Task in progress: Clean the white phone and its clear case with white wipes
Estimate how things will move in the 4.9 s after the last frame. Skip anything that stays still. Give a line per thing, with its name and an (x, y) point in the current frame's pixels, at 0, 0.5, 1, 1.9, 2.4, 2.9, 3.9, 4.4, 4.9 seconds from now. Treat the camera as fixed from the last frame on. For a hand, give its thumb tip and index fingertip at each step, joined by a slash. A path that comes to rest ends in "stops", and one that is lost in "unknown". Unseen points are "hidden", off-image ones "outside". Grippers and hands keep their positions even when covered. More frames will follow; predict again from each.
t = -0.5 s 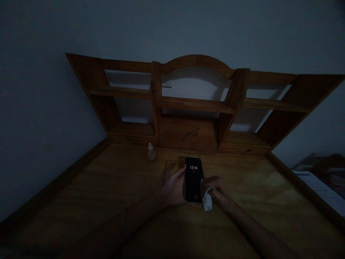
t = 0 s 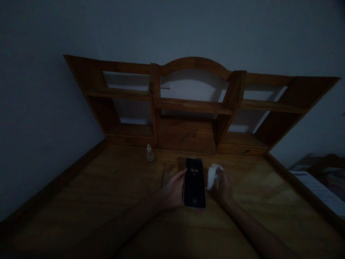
white wipe: (203, 184) (202, 172) (201, 162) (195, 167) (191, 172) (188, 184) (201, 191) (203, 184) (217, 158)

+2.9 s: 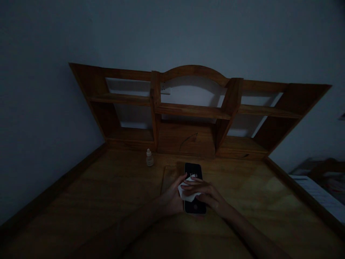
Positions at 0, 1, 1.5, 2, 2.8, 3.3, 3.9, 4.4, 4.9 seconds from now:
white wipe: (188, 189) (201, 197) (203, 189) (217, 163) (193, 172) (186, 184) (189, 203) (191, 207) (194, 208)
right hand: (196, 197)/(185, 195) (203, 188)/(204, 197) (207, 183)/(206, 189) (222, 166)/(216, 165) (193, 184)/(187, 170) (193, 191)/(184, 184) (195, 202)/(191, 209) (196, 203)/(195, 215) (195, 202)/(195, 211)

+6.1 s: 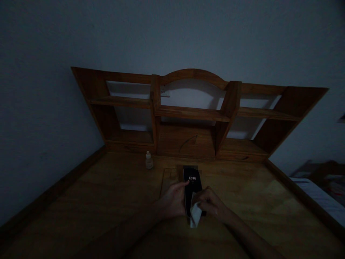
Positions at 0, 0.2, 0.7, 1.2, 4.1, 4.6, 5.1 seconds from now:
white smartphone: (194, 190) (194, 190) (193, 190) (195, 192) (184, 185) (188, 192) (191, 186)
white wipe: (196, 213) (198, 214) (204, 209) (213, 173) (209, 184) (211, 180) (210, 165)
left hand: (189, 182)/(196, 190) (189, 181)/(196, 188) (190, 182)/(197, 188) (190, 183)/(200, 189) (179, 173)/(192, 181) (190, 185)/(191, 175) (189, 185)/(191, 176)
right hand: (196, 204)/(200, 215) (198, 202)/(204, 213) (200, 200)/(207, 209) (218, 172)/(212, 178) (214, 177)/(216, 187) (216, 172)/(211, 178) (215, 174)/(208, 166)

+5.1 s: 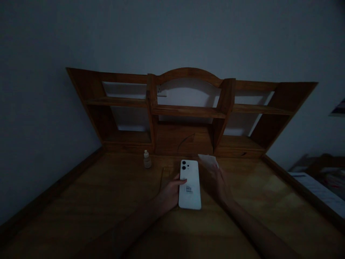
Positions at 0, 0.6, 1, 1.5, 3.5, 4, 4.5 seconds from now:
white wipe: (209, 162) (197, 168) (197, 170) (191, 179) (195, 167) stops
left hand: (188, 183)/(190, 174) (189, 182)/(193, 176) (186, 174)/(195, 175) unknown
right hand: (214, 170)/(207, 163) (197, 180)/(192, 164) (197, 182)/(191, 168) (192, 192)/(183, 178) (199, 177)/(193, 166) stops

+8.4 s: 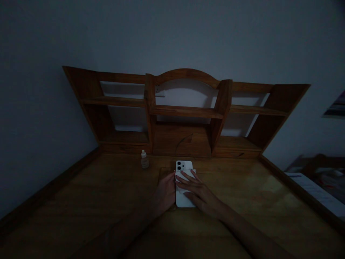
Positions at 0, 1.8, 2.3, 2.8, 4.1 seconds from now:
white wipe: (185, 179) (186, 202) (194, 204) (198, 185) (184, 177)
right hand: (186, 195)/(177, 182) (189, 196)/(183, 200) (194, 194)/(192, 207) (205, 181)/(197, 187) (187, 188)/(179, 174)

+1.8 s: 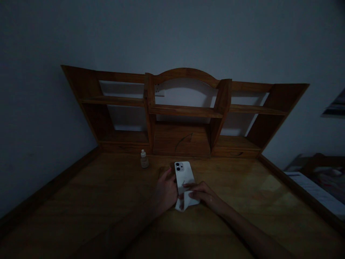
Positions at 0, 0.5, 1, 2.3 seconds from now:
white wipe: (185, 201) (194, 203) (198, 184) (184, 176)
right hand: (189, 195)/(183, 199) (193, 193)/(192, 206) (205, 181)/(196, 186) (186, 188)/(179, 173)

